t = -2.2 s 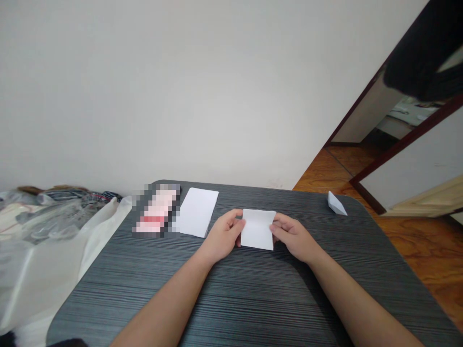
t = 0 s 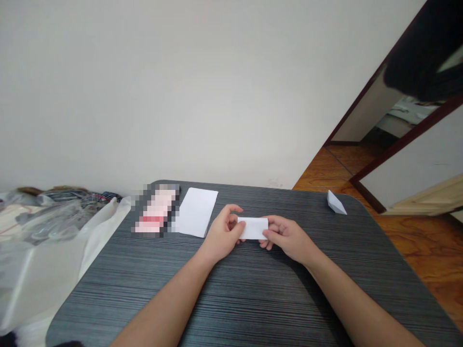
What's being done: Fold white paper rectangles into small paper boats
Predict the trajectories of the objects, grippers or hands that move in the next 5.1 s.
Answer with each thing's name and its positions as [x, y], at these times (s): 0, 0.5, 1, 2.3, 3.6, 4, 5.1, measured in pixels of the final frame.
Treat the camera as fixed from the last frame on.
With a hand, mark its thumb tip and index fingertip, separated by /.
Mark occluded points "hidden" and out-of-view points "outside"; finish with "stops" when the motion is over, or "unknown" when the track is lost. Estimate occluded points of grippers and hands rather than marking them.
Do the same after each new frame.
white paper piece: [252, 228] [251, 235] [251, 236] [252, 245] [252, 243] [252, 242] [254, 240]
left hand: [246, 222]/[245, 214] [249, 226]/[252, 233] [248, 224]/[248, 236] [253, 233]/[256, 243] [252, 231]/[255, 241] [251, 230]/[255, 239] [251, 227]/[252, 238]
right hand: [264, 233]/[258, 224] [261, 238]/[256, 235] [262, 237]/[258, 237] [260, 235]/[260, 239] [263, 229]/[264, 239] stops

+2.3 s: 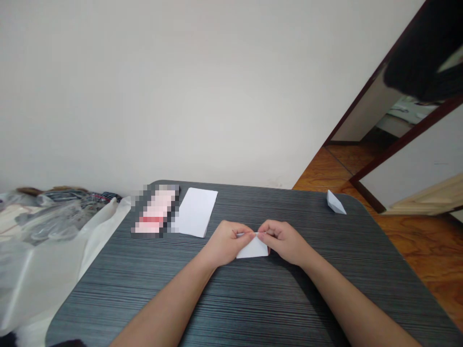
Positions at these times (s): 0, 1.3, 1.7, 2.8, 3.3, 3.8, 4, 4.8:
white paper piece: [252, 246] [253, 244] [253, 243] [255, 241] [255, 237] [255, 230] stops
left hand: [253, 234]/[257, 244] [253, 232]/[255, 242] [252, 231]/[255, 240] [252, 228]/[253, 239] [248, 225]/[248, 237] [250, 221]/[253, 230] stops
right hand: [260, 236]/[260, 240] [263, 231]/[265, 240] [263, 232]/[265, 243] [265, 229]/[267, 241] [267, 227]/[269, 239] [266, 228]/[269, 241] [267, 227]/[270, 239] [266, 239]/[259, 221]

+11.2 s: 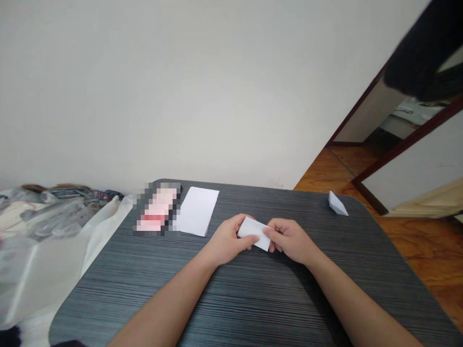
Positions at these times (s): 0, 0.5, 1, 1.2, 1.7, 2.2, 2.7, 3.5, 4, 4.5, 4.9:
white paper piece: [255, 232] [254, 238] [254, 233] [254, 232] [253, 229] [263, 221] [254, 232] stops
left hand: [257, 238]/[257, 226] [257, 238]/[258, 232] [255, 233]/[255, 228] [255, 231]/[254, 228] [252, 228]/[247, 210] [251, 222]/[255, 216] [254, 230]/[257, 241] [251, 225]/[256, 232] [254, 228]/[256, 236] stops
right hand: [264, 231]/[269, 241] [262, 234]/[265, 244] [267, 228]/[270, 242] [267, 228]/[270, 241] [271, 227]/[262, 223] [272, 226]/[269, 236] [265, 230]/[264, 239] [269, 234]/[254, 229] [269, 223]/[264, 236] [266, 230]/[266, 245] [265, 230]/[267, 246]

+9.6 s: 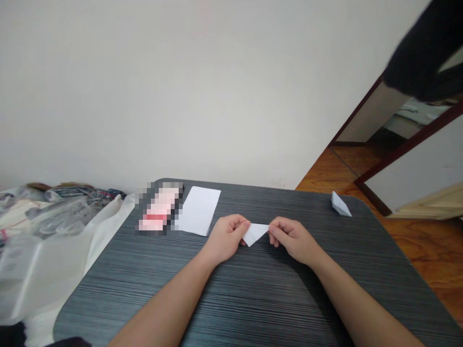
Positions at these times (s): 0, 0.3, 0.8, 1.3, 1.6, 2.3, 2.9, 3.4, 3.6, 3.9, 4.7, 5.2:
left hand: [251, 223]/[251, 232] [252, 224]/[254, 231] [253, 226]/[254, 234] [255, 228]/[256, 232] [256, 230]/[258, 226] [257, 232]/[253, 232] [255, 232]/[255, 237] [257, 232]/[257, 240] [256, 231]/[258, 238] [255, 230]/[254, 240] [257, 231]/[257, 242] [256, 228]/[256, 238]
right hand: [271, 228]/[273, 240] [270, 229]/[273, 241] [269, 230]/[272, 241] [267, 234]/[259, 229] [269, 231]/[261, 228] [265, 228]/[268, 234] [263, 233]/[264, 241] [265, 231]/[267, 243] [266, 230]/[268, 242] [265, 229]/[267, 241] [265, 234]/[265, 244] [265, 250]/[263, 232]

